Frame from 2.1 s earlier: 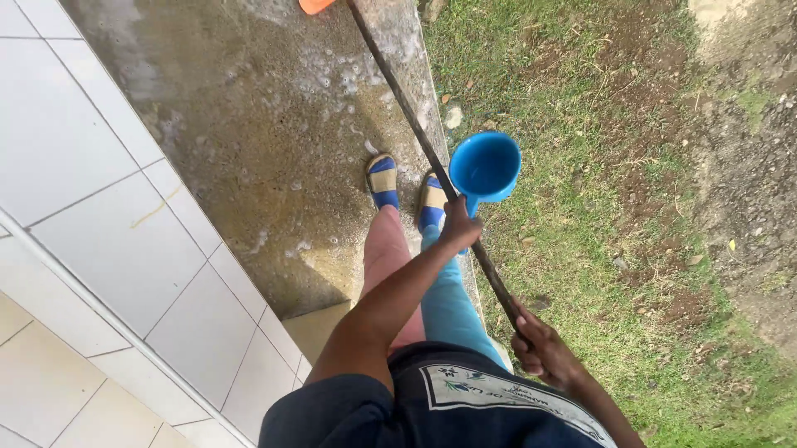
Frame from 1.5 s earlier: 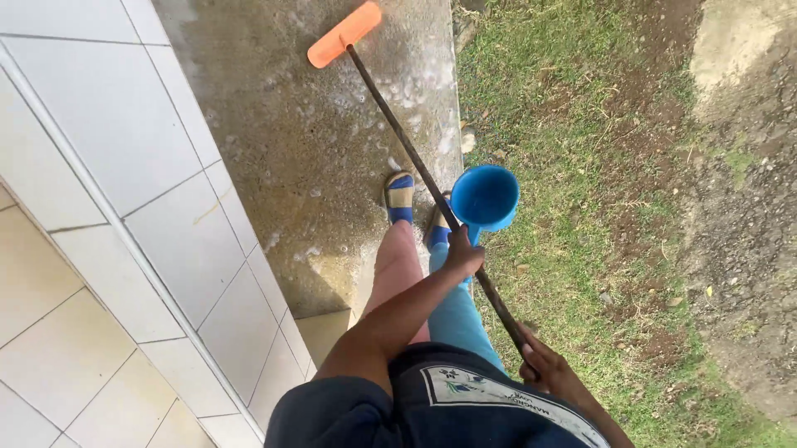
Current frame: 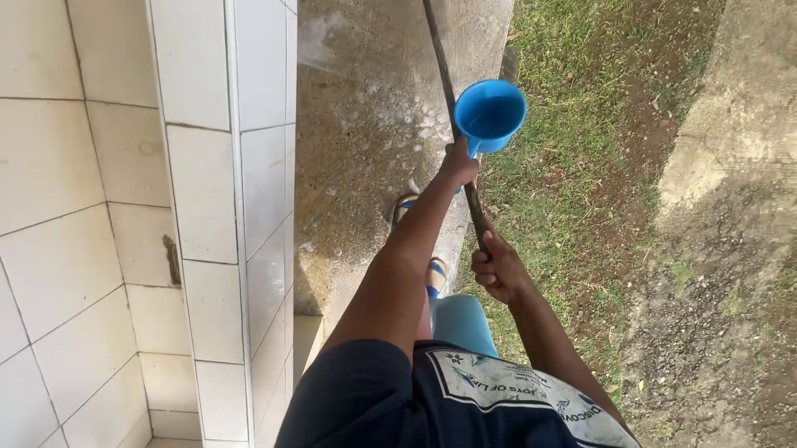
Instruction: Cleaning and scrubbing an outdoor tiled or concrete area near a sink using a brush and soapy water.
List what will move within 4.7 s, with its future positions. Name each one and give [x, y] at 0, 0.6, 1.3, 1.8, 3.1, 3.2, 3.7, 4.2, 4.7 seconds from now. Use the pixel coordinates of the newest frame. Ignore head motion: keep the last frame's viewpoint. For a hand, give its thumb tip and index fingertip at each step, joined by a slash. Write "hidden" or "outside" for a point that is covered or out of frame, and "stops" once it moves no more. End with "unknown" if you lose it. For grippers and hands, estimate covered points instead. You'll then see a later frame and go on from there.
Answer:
blue plastic water dipper: [489, 116] [453, 187] [488, 312] [407, 348] [292, 404] [291, 405] [309, 391] outside outside
long-handled orange scrub brush: [447, 87] [401, 189] [421, 318] [369, 368] [307, 427] [297, 430] [284, 447] [313, 432] [304, 441]
left hand: [475, 175]/[469, 152] [460, 228]/[447, 211] [488, 337]/[479, 320] [410, 378]/[391, 367] [312, 405]/[309, 406] [312, 406]/[306, 406] [322, 393]/[322, 388] outside outside
right hand: [490, 246]/[482, 229] [492, 309]/[485, 290] [531, 427]/[521, 402] outside/[433, 433] outside outside outside outside outside

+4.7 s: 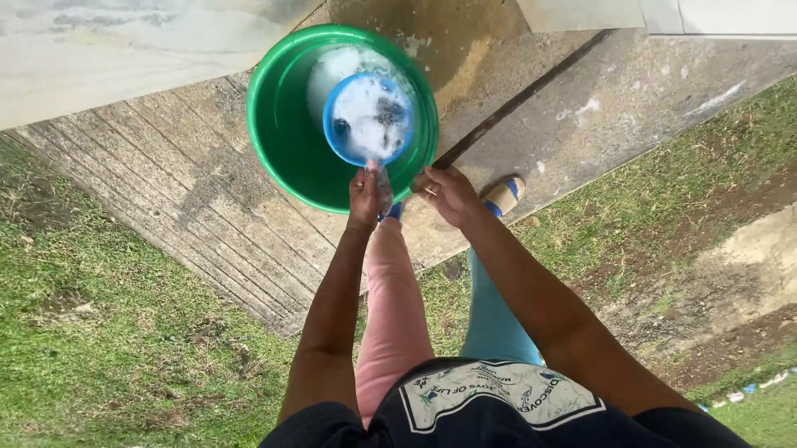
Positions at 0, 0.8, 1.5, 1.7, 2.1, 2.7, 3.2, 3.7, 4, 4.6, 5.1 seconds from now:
blue plastic water dipper: [370, 121] [380, 93] [379, 85] [394, 86] [476, 137] outside outside hidden hidden hidden hidden
long-handled orange scrub brush: [548, 77] [520, 60] [518, 55] [540, 58] [663, 93] outside outside outside outside outside hidden
left hand: [373, 164]/[383, 158] [419, 138]/[410, 129] [413, 130]/[408, 130] [421, 134]/[418, 133] [472, 183]/[472, 194] outside outside outside unknown
right hand: [429, 165]/[428, 170] [384, 105]/[391, 76] [444, 94]/[472, 77] [464, 88]/[473, 96] [583, 167]/[576, 171] [778, 189]/[767, 172] outside outside outside outside unknown

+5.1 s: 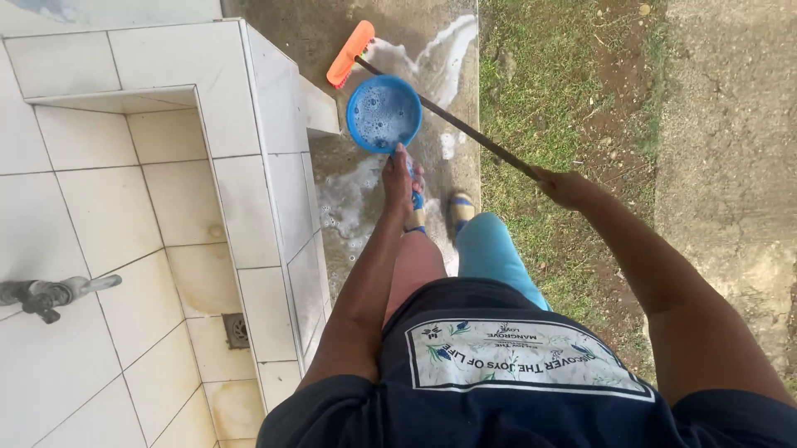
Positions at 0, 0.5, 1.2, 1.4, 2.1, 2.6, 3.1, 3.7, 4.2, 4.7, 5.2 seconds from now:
blue plastic water dipper: [384, 116] [336, 40] outside [277, 1] outside outside outside [152, 15] [139, 45] [136, 69] [136, 69]
long-handled orange scrub brush: [455, 121] [395, 8] [380, 19] [400, 34] [374, 9] [396, 5] outside [341, 3] [349, 9] [423, 53] [422, 24]
left hand: [398, 147]/[409, 156] [347, 46]/[368, 50] outside/[307, 5] [301, 5]/[322, 18] outside/[331, 5] outside/[320, 3] outside/[302, 0] [187, 44]/[231, 56] [217, 73]/[176, 94] [468, 89]/[468, 79] [472, 49]/[472, 50]
right hand: [535, 184]/[529, 164] [518, 13]/[504, 8] [502, 10]/[489, 11] [520, 41]/[509, 39] [465, 56]/[459, 48] [498, 56]/[492, 48] [425, 32]/[420, 23] [423, 65]/[417, 56] [427, 71]/[415, 70] [543, 39]/[524, 50] outside

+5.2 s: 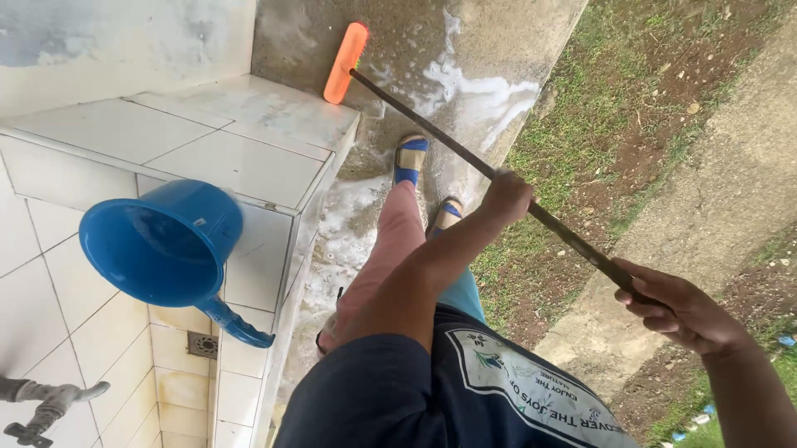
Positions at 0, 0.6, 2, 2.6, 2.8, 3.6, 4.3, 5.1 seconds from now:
long-handled orange scrub brush: [483, 168] [522, 157] [536, 172] [473, 92] [472, 70] outside [440, 62] [503, 94]
left hand: [517, 196]/[517, 197] [568, 189]/[562, 195] [559, 209]/[558, 212] [500, 146]/[501, 143] [510, 139]/[510, 138] [435, 51]/[439, 51] [487, 129]/[487, 125] [543, 150]/[545, 149]
right hand: [626, 268]/[595, 251] [708, 286]/[698, 268] [665, 299]/[652, 283] [578, 233]/[567, 219] [581, 231]/[568, 216] [474, 134]/[472, 122] [562, 210]/[557, 192] [661, 220]/[645, 209]

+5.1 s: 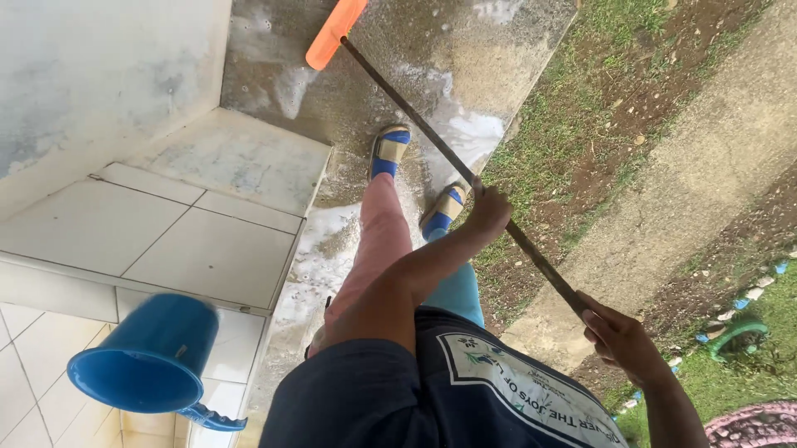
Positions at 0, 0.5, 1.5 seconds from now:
long-handled orange scrub brush: [461, 168] [469, 111] [462, 170]
left hand: [495, 214]/[497, 214] [506, 160]/[503, 161] [445, 225]/[445, 226]
right hand: [581, 307]/[570, 290] [605, 254]/[589, 241] [459, 332]/[457, 314]

